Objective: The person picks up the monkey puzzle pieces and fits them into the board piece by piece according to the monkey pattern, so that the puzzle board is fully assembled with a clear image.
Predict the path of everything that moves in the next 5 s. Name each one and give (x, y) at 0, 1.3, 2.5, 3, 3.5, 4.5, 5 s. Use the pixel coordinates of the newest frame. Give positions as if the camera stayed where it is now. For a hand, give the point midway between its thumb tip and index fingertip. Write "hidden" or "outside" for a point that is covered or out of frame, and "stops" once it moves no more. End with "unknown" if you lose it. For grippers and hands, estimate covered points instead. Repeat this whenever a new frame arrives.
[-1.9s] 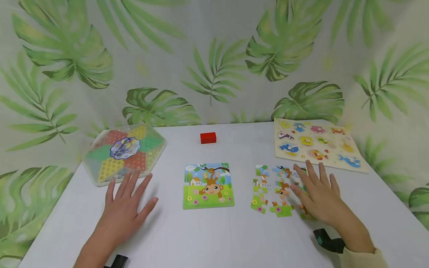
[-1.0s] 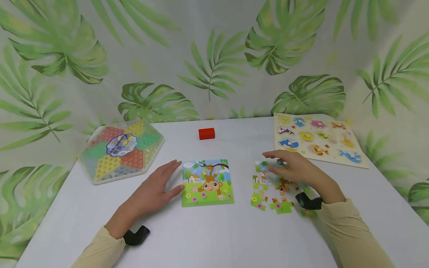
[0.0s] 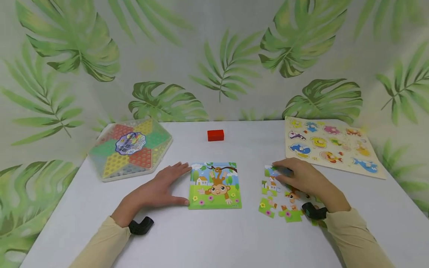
square monkey puzzle board: (214, 185) (224, 196) (231, 196) stops
jigsaw corner piece with cloud and leaves: (270, 170) (271, 171) (257, 163) (235, 164) (219, 178) stops
left hand: (193, 185) (205, 205) (211, 204) (211, 203) (212, 197) (213, 198) unknown
right hand: (276, 172) (277, 171) (263, 164) (241, 166) (225, 178) (221, 183) (221, 183)

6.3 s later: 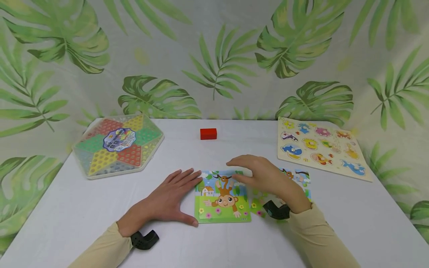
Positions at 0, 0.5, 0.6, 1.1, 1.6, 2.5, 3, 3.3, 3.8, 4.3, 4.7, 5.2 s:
right hand: (233, 172) (244, 170) (247, 168) (260, 163) (271, 162) (280, 170) stops

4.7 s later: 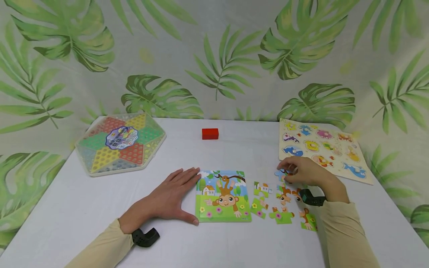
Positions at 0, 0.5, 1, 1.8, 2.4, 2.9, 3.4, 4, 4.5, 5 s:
jigsaw piece with branch and monkey tail: (284, 173) (284, 172) (283, 171) (280, 169) (274, 166) (264, 166) (257, 167) (245, 172) (240, 175) (227, 200)
right hand: (282, 174) (283, 173) (282, 172) (279, 170) (274, 165) (263, 165) (256, 166) (243, 171) (236, 173) (231, 170)

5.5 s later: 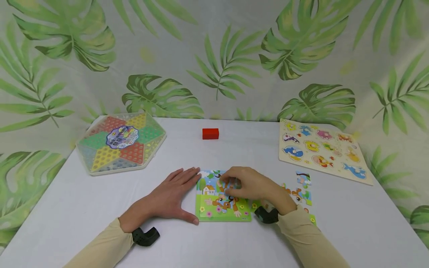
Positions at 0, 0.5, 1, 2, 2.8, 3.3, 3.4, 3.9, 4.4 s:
jigsaw piece with branch and monkey tail: (227, 203) (227, 199) (224, 188) (223, 182) stops
right hand: (226, 186) (226, 198) (225, 187) (221, 182) stops

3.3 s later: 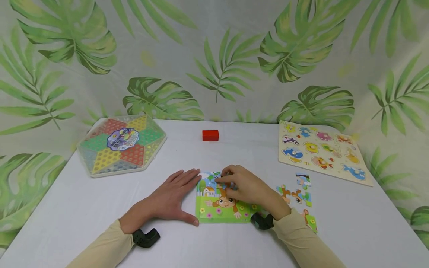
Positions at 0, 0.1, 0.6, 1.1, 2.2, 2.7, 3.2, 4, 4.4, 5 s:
right hand: (224, 185) (223, 185) (224, 184) (222, 184) (247, 179) (266, 171) (280, 170) (297, 170) (297, 176) (299, 177)

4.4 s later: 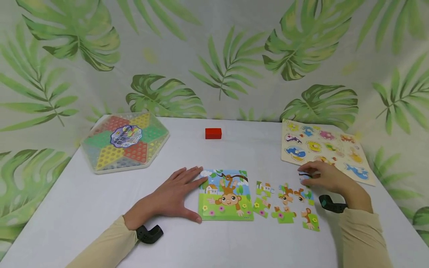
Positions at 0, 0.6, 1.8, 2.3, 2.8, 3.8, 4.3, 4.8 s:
jigsaw corner piece with branch tip: (306, 177) (306, 177) (306, 178) (306, 177) (303, 175) (281, 172) (266, 170) (257, 172)
right hand: (300, 175) (302, 176) (306, 179) (305, 178) (302, 176) (282, 172) (269, 170) (259, 173)

